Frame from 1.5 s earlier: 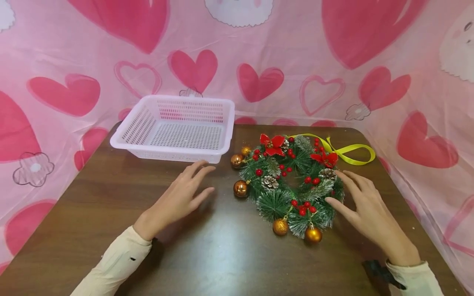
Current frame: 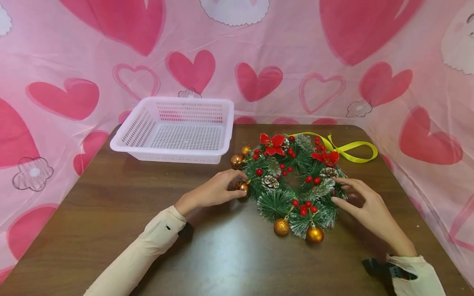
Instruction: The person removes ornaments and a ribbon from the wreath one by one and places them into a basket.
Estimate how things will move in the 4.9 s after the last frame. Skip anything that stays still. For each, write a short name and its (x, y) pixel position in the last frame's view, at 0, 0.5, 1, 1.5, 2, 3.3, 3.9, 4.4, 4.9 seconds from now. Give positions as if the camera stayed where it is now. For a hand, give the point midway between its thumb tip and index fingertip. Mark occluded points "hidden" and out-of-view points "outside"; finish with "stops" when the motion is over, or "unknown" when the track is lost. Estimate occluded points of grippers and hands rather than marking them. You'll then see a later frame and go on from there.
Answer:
shiny copper ball ornament: (242, 188) (242, 188) (242, 188) (242, 187) (243, 180) (251, 178) (247, 171) (243, 165) (236, 158)
left hand: (247, 188) (246, 191) (246, 190) (246, 188) (247, 181) (254, 179) (250, 173) (244, 166) (238, 158)

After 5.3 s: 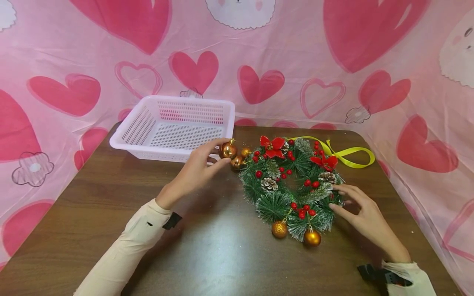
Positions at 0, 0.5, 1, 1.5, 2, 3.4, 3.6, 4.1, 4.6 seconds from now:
shiny copper ball ornament: (229, 150) (215, 140) (202, 134) (191, 131) (186, 130) (216, 137) stops
left hand: (230, 151) (216, 140) (203, 133) (192, 131) (186, 129) (182, 135) (183, 135) (187, 135) (196, 138)

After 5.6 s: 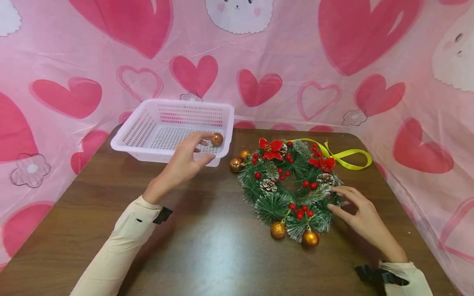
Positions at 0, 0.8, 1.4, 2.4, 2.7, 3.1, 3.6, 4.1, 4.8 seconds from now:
left hand: (214, 147) (242, 169) (245, 167) (239, 170) (239, 171) (239, 171) (240, 170) (242, 168) (246, 172)

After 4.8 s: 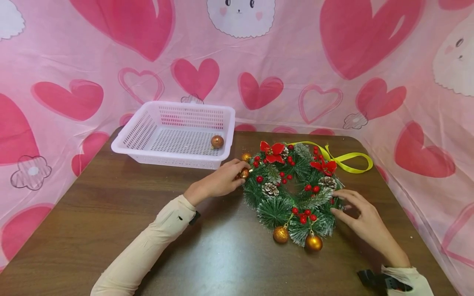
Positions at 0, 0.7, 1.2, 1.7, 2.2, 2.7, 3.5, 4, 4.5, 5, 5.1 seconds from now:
shiny copper ball ornament: (243, 173) (246, 169) (247, 165) (246, 165) (248, 165) (247, 162) (245, 164) (249, 170) (246, 174) (243, 177) (243, 178)
left hand: (248, 175) (251, 171) (252, 166) (252, 166) (254, 165) (251, 162) (250, 166) (254, 171) (251, 176) (248, 181) (247, 182)

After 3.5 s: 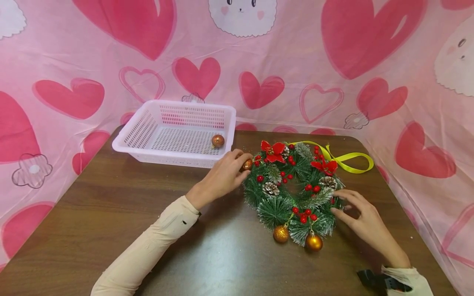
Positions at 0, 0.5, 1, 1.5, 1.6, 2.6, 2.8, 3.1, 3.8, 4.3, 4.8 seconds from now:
shiny copper ball ornament: (246, 164) (250, 169) (247, 174) (244, 177) (244, 178) (245, 186) (242, 184) hidden hidden hidden hidden
left hand: (251, 165) (255, 171) (252, 176) (248, 180) (247, 181) (252, 174) (251, 175) (251, 177) (248, 174) (250, 171) (251, 162)

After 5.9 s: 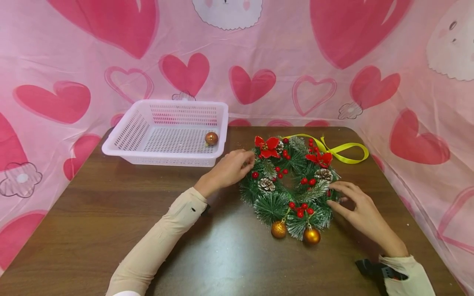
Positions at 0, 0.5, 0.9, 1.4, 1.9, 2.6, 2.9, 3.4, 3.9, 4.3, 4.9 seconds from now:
shiny copper ball ornament: hidden (235, 176) (235, 176) (237, 174) (239, 176) (243, 167) (239, 158) (227, 146) (212, 137) (201, 135) (197, 140)
left hand: (253, 167) (247, 159) (246, 164) (251, 156) (253, 157) (245, 146) (235, 136) (219, 123) (200, 115) (188, 114) (185, 122)

